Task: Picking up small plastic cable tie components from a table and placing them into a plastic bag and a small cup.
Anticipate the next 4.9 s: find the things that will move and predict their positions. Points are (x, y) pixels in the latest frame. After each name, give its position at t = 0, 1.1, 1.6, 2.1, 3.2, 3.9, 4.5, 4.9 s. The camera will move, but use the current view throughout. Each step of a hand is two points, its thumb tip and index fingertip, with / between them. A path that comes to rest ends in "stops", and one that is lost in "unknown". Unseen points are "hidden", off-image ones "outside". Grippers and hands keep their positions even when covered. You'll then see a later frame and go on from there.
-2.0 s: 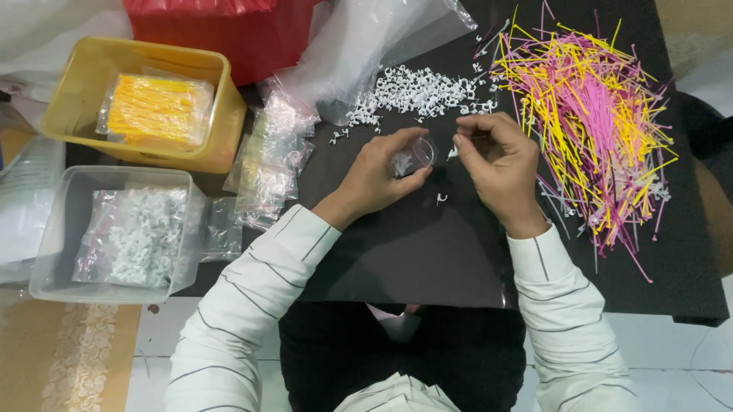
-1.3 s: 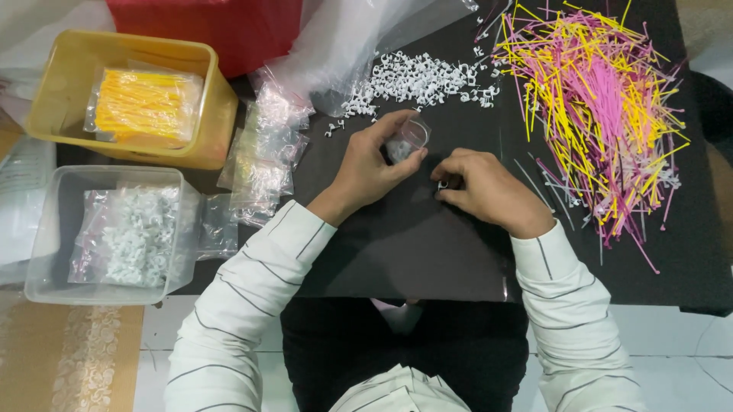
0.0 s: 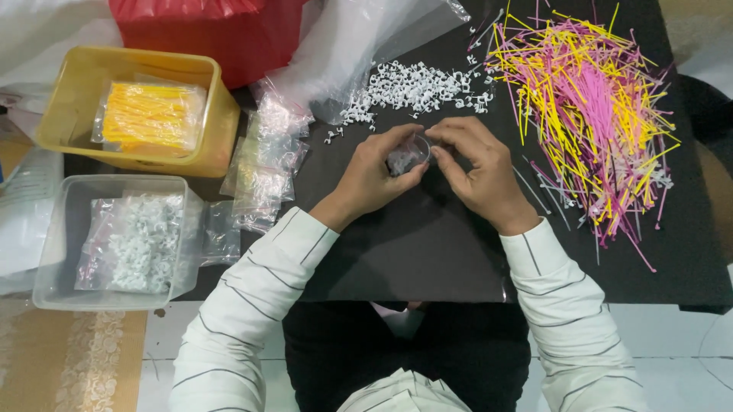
small clear plastic bag of white clips: (407, 156) (408, 166) (417, 158) (395, 158) (139, 234) stops
small bunch of white cable clips: hidden hidden hidden hidden hidden (363, 127) (391, 161) (391, 161)
left hand: (426, 168)/(423, 124) (392, 159)/(384, 162) (404, 149)/(395, 151) (366, 155)/(362, 157) (258, 217)/(239, 201) (373, 171)/(377, 139) (356, 140)/(363, 113) (363, 142)/(371, 107)
right hand: (433, 147)/(427, 132) (417, 157)/(415, 153) (414, 173)/(425, 161) (395, 172)/(398, 161) (330, 169)/(326, 160) (386, 135)/(380, 124) (403, 134)/(377, 110) (411, 131)/(390, 104)

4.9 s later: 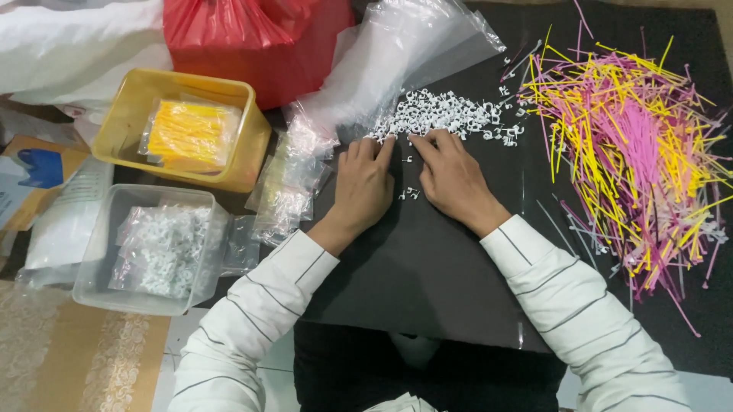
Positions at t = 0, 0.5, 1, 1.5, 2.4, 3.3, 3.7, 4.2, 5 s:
left hand: (381, 173)/(390, 140) (384, 173)/(396, 148) (383, 169)/(394, 143) (386, 172)/(395, 155) (398, 183)/(411, 164) (400, 184)/(410, 169) (397, 183)/(409, 168) (399, 181)/(412, 159) (360, 159)/(365, 141)
right hand: (430, 165)/(410, 138) (428, 164)/(409, 145) (430, 163)/(408, 138) (482, 135)/(467, 119) (454, 153)/(441, 143) (456, 137)/(451, 126) (443, 153)/(436, 142) (430, 161)/(425, 152) (428, 172)/(409, 154)

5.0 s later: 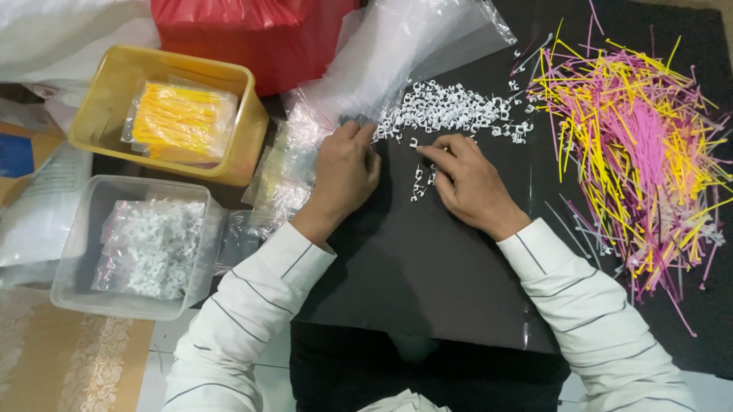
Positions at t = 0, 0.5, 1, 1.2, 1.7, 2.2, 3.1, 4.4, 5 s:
left hand: (368, 153)/(374, 134) (371, 158)/(374, 131) (373, 162)/(374, 143) (371, 156)/(373, 146) (373, 163)/(386, 152) (363, 150)/(367, 142) (377, 164)/(387, 146) (371, 146)/(385, 133) (377, 153)/(389, 146)
right hand: (440, 170)/(421, 150) (438, 163)/(423, 148) (421, 161)/(400, 139) (426, 158)/(413, 145) (417, 158)/(402, 148) (426, 159)/(407, 143) (431, 150)/(416, 140) (413, 158)/(406, 133) (421, 157)/(407, 134)

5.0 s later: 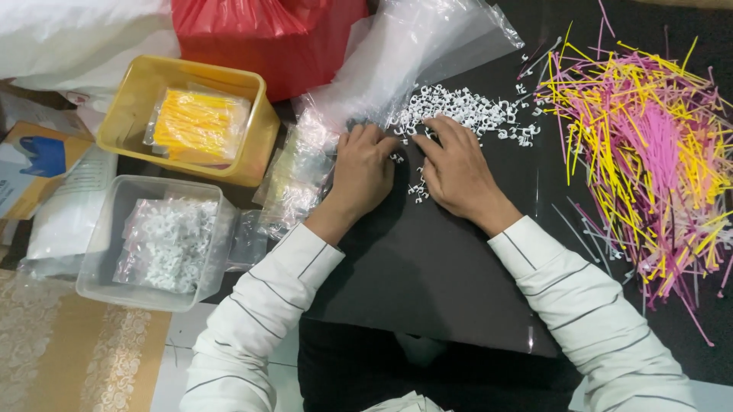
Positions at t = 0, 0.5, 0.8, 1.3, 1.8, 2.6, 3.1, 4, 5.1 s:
small bunch of white cable clips: (418, 190) (418, 190) (418, 190) (418, 190) (441, 178) (440, 179) (438, 181) (438, 179) (437, 193)
left hand: (384, 155)/(396, 148) (387, 171)/(402, 152) (396, 176)/(414, 151) (395, 180)/(411, 160) (408, 191)/(431, 173) (411, 190)/(432, 175) (411, 191)/(432, 174) (407, 187)/(423, 164) (438, 153)/(447, 132)
right hand: (428, 159)/(414, 137) (429, 165)/(417, 153) (491, 147)/(469, 134) (487, 161)/(466, 145) (545, 140)/(527, 119) (525, 158)/(516, 136) (530, 158)/(516, 127) (489, 175)/(473, 153) (504, 147)/(505, 128)

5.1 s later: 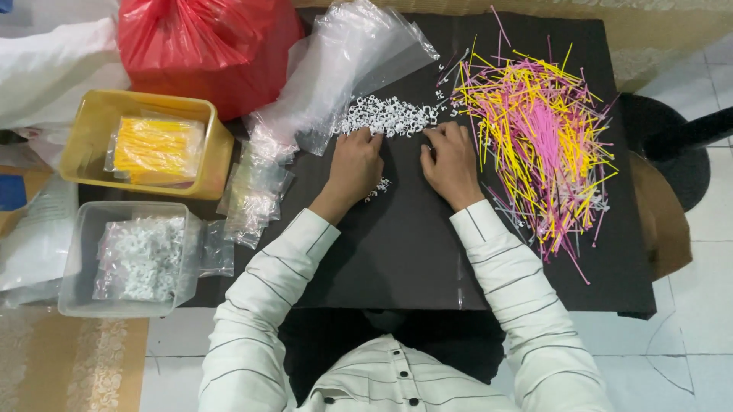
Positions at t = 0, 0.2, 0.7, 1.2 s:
left hand: (374, 156)/(379, 138) (384, 153)/(397, 135) (383, 144)/(395, 131) (382, 131)/(382, 138)
right hand: (425, 147)/(424, 132) (409, 149)/(404, 133) (405, 146)/(402, 134) (407, 148)/(404, 140)

